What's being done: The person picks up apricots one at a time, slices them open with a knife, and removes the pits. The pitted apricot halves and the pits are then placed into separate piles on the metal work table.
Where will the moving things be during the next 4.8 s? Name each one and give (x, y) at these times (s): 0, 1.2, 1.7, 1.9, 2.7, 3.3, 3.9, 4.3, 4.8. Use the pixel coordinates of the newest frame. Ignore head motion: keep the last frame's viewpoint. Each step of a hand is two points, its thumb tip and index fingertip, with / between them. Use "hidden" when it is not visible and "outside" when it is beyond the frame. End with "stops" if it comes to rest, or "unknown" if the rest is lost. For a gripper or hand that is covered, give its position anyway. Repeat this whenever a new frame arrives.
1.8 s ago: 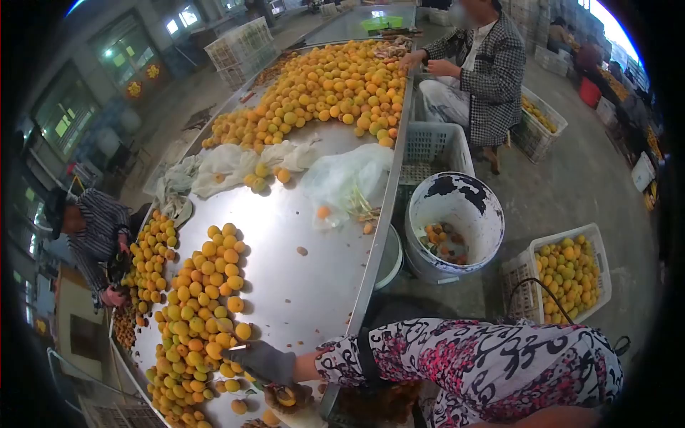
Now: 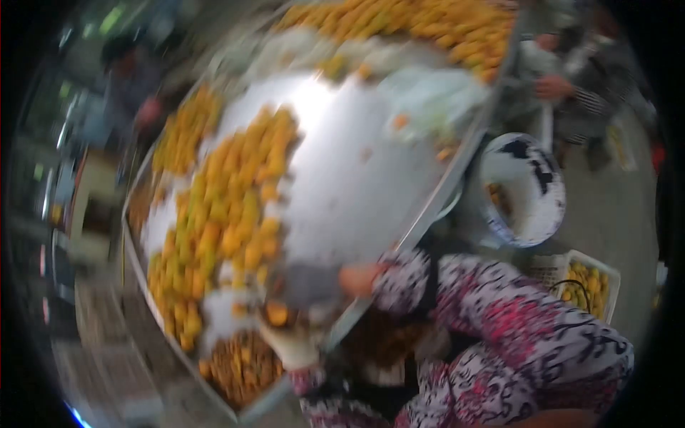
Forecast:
curved knife with red handle: (280, 274) (287, 280) (282, 285) (278, 290) (286, 298) (293, 314) (287, 309) (287, 301) (282, 307)
yellow-green apricot: hidden (275, 325) (275, 306) (274, 308) (261, 321) (261, 323) (261, 312) (262, 307) (258, 313)
left hand: (300, 311)/(263, 298) (286, 333)/(264, 314) (291, 311)/(259, 296) (291, 316)/(261, 296) (275, 324)/(248, 306) (256, 331)/(260, 310) (264, 316)/(263, 301) (257, 320)/(253, 291) (261, 318)/(262, 300)
right hand: (271, 305)/(278, 298) (283, 297)/(294, 283) (269, 296)/(283, 304) (267, 289)/(275, 307) (281, 312)/(290, 301) (284, 328)/(296, 317) (285, 322)/(289, 311) (283, 316)/(294, 308) (280, 320)/(287, 309)

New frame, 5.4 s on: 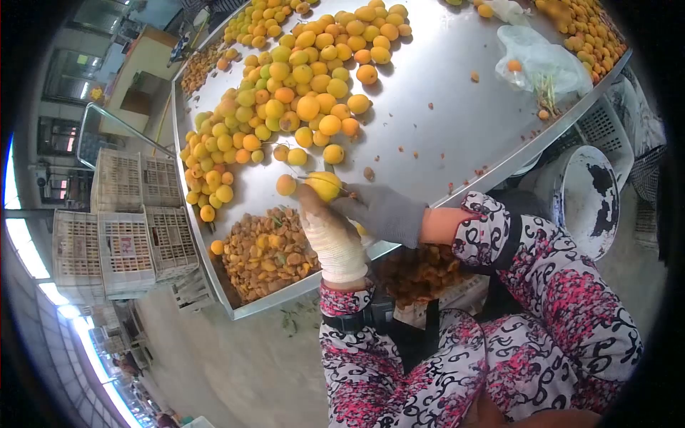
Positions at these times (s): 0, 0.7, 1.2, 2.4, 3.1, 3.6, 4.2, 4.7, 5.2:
curved knife with red handle: (349, 194) (358, 169) (365, 148) (359, 171) (365, 149) (373, 149) (366, 153) (372, 169) (374, 183)
yellow-green apricot: (322, 187) (313, 199) (364, 186) hidden (368, 186) (365, 176) (361, 180) (323, 190) (320, 197)
left hand: (315, 189)/(316, 174) (287, 195)/(302, 177) (369, 184)/(349, 166) (343, 181)/(353, 158) (344, 177)/(368, 173) (356, 188)/(341, 163) (373, 194)/(340, 162) (331, 201)/(307, 170) (327, 210)/(306, 175)
right hand: (337, 202)/(343, 200) (362, 221)/(364, 211) (344, 161)/(337, 158) (344, 177)/(361, 173) (345, 162)/(361, 162) (351, 155)/(364, 180) (351, 154)/(350, 174) (360, 183)/(365, 180) (364, 197)/(378, 191)

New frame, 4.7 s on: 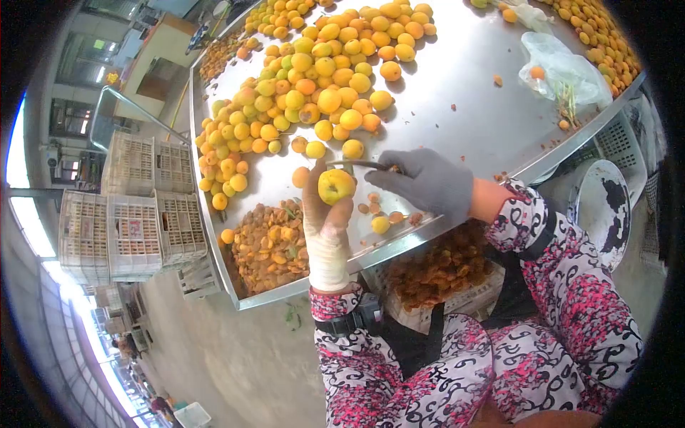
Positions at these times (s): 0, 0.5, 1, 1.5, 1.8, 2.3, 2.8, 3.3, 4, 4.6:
curved knife with red handle: (387, 168) (389, 183) (387, 186) (378, 187) (376, 190) (374, 186) (369, 186) (368, 191) (375, 190) (386, 178)
yellow-green apricot: (336, 186) (332, 193) (334, 192) (336, 182) (334, 180) (339, 176) (336, 178) (339, 183) (344, 182) (321, 184)
left hand: (343, 198)/(320, 165) (339, 207)/(319, 170) (336, 202)/(326, 175) (326, 184)/(338, 162) (311, 183)/(331, 165) (325, 177)/(349, 166) (323, 180)/(337, 168) (336, 183)/(341, 173) (351, 196)/(344, 172) (326, 191)/(316, 171)
right hand: (374, 181)/(379, 179) (377, 196)/(391, 191) (377, 200)/(391, 192) (368, 201)/(377, 189) (363, 201)/(372, 194) (359, 195)/(369, 188) (352, 198)/(348, 193) (354, 205)/(351, 200) (368, 207)/(355, 200) (374, 194)/(392, 192)

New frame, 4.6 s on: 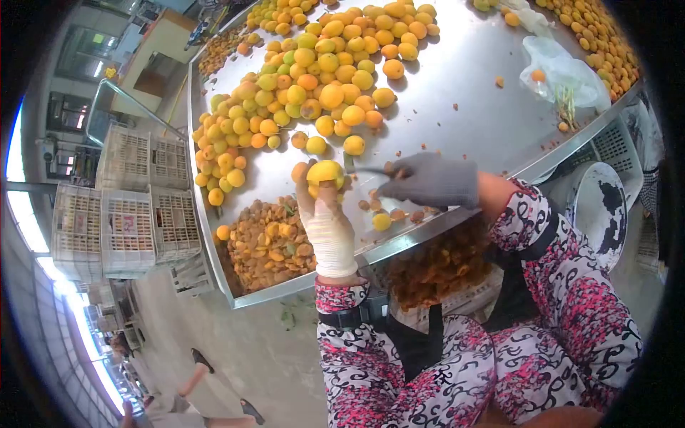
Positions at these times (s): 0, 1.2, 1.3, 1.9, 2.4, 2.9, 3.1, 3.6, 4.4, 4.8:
curved knife with red handle: (392, 173) (383, 155) (387, 140) (373, 131) (385, 135) (378, 156) (382, 142) (381, 138) (387, 220) (395, 151)
yellow-green apricot: (325, 178) hidden hidden hidden hidden hidden hidden hidden (344, 185) (386, 189)
left hand: (331, 185)/(320, 165) (376, 178)/(372, 166) (374, 170)/(365, 156) (364, 166)/(346, 149) (358, 179)/(342, 159) (382, 176)/(380, 159) (380, 177)/(361, 162) (358, 167)/(369, 167) (323, 187)/(349, 172) (363, 176)/(366, 153)
right hand: (380, 188)/(396, 188) (363, 170)/(376, 158) (360, 155)/(371, 142) (355, 146)/(362, 144) (359, 144)/(365, 139) (367, 168)/(376, 155) (356, 161)/(372, 150) (351, 155)/(368, 149) (396, 235)/(368, 228) (372, 173)/(380, 182)

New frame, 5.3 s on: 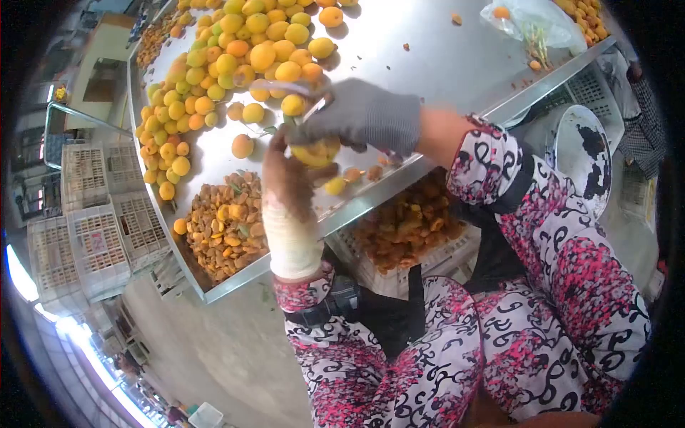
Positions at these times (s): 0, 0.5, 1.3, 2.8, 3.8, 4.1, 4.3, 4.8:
curved knife with red handle: (321, 96) (339, 33) (329, 53) (343, 50) (353, 33) (350, 39) (348, 42) (359, 37)
yellow-green apricot: (315, 148) (317, 160) (341, 162) (344, 168) (337, 171) (343, 179) (345, 174) (342, 170)
left hand: (319, 166)/(301, 138) (311, 144)/(324, 137) (353, 160)/(334, 133) (334, 152)/(341, 137) (303, 144)/(344, 146) (313, 157)/(339, 159) (353, 174)/(351, 144) (330, 152)/(347, 140)
right hand: (296, 131)/(319, 136) (295, 43)/(300, 72) (268, 64)/(268, 82) (291, 78)/(275, 91) (314, 29)/(347, 69) (314, 36)/(342, 71) (306, 47)/(312, 75) (329, 27)/(358, 66)

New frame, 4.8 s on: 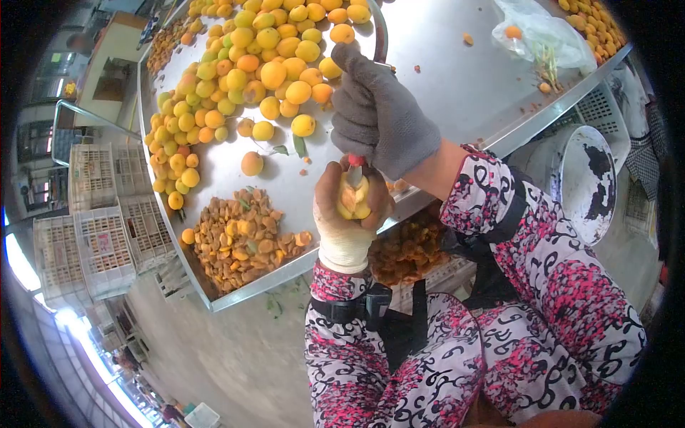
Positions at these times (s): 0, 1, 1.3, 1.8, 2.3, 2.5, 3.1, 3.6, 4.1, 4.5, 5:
curved knife with red handle: (377, 68) (340, 152) (346, 123) (365, 71) (357, 90) (338, 135) (329, 137) (317, 143) (338, 109) (349, 108) (334, 137)
yellow-green apricot: (354, 197) (355, 202) (349, 194) (343, 179) (363, 192) (366, 196) (372, 197) (376, 201) (361, 196) (360, 194) (368, 198)
left hand: (344, 179)/(360, 167) (377, 201)/(356, 162) (367, 193)/(347, 157) (311, 168)/(339, 154) (377, 204)/(334, 152) (376, 208)/(355, 158) (373, 202)/(363, 162) (389, 211)/(366, 163) (371, 184)/(362, 159) (371, 195)/(360, 156) (358, 175)/(364, 163)
right hand: (346, 57)/(375, 99) (285, 192)/(305, 189) (299, 180)/(287, 154) (318, 78)/(321, 103) (308, 113)/(325, 136) (293, 174)/(283, 172) (274, 187)/(280, 172) (262, 184)/(286, 169) (279, 138)/(316, 160) (318, 153)/(277, 135) (281, 166)/(288, 157)

